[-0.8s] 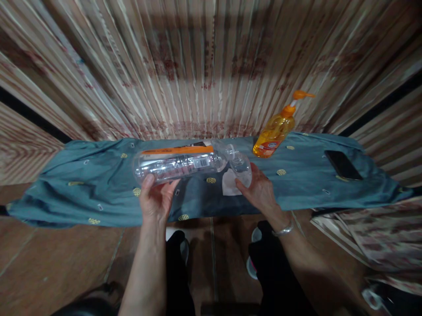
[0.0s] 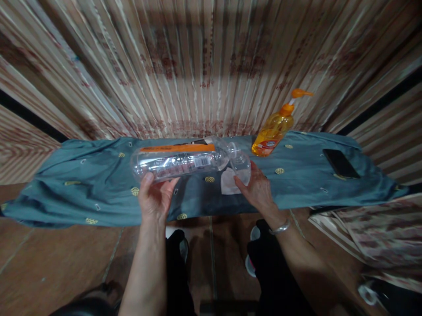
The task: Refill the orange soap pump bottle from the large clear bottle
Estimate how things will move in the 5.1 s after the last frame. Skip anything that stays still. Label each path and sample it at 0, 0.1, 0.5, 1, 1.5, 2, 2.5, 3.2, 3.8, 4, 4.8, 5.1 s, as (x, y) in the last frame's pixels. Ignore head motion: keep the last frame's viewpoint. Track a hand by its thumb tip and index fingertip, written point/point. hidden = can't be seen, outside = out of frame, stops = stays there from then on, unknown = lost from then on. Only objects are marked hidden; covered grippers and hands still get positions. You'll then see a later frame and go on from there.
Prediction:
large clear bottle with orange-striped label: (177, 161) (176, 161) (176, 161) (177, 161) (177, 161) (178, 161) (178, 160) (178, 160) (180, 161) (180, 161) (182, 162) (186, 161)
left hand: (155, 171)/(153, 163) (156, 171)/(153, 164) (156, 171)/(153, 165) (157, 171)/(153, 163) (157, 171)/(153, 163) (157, 170)/(155, 164) (158, 171)/(156, 166) (158, 171)/(156, 168) (157, 172)/(155, 166) (158, 173)/(156, 168) (160, 173)/(160, 169) (164, 172)/(164, 169)

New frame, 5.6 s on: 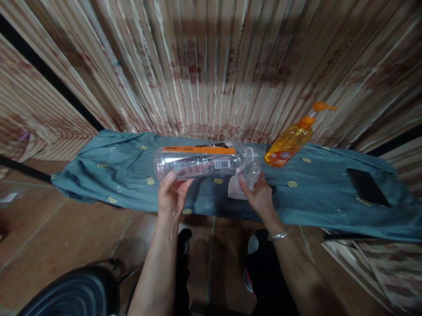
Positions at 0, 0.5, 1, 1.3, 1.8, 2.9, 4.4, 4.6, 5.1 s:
left hand: (177, 170)/(174, 165) (179, 171)/(173, 164) (180, 172)/(171, 161) (181, 172)/(171, 162) (180, 172)/(171, 158) (180, 171)/(170, 155) (181, 172)/(168, 154) (180, 172)/(169, 155) (182, 172)/(172, 158)

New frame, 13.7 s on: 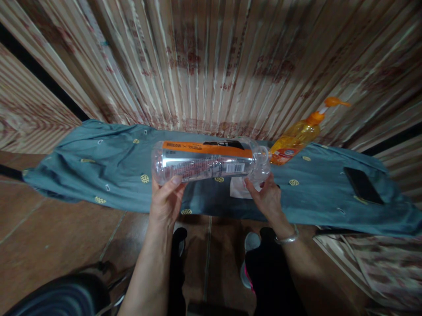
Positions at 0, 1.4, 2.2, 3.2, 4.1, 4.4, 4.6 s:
left hand: (184, 176)/(167, 152) (184, 174)/(165, 148) (184, 174)/(163, 146) stops

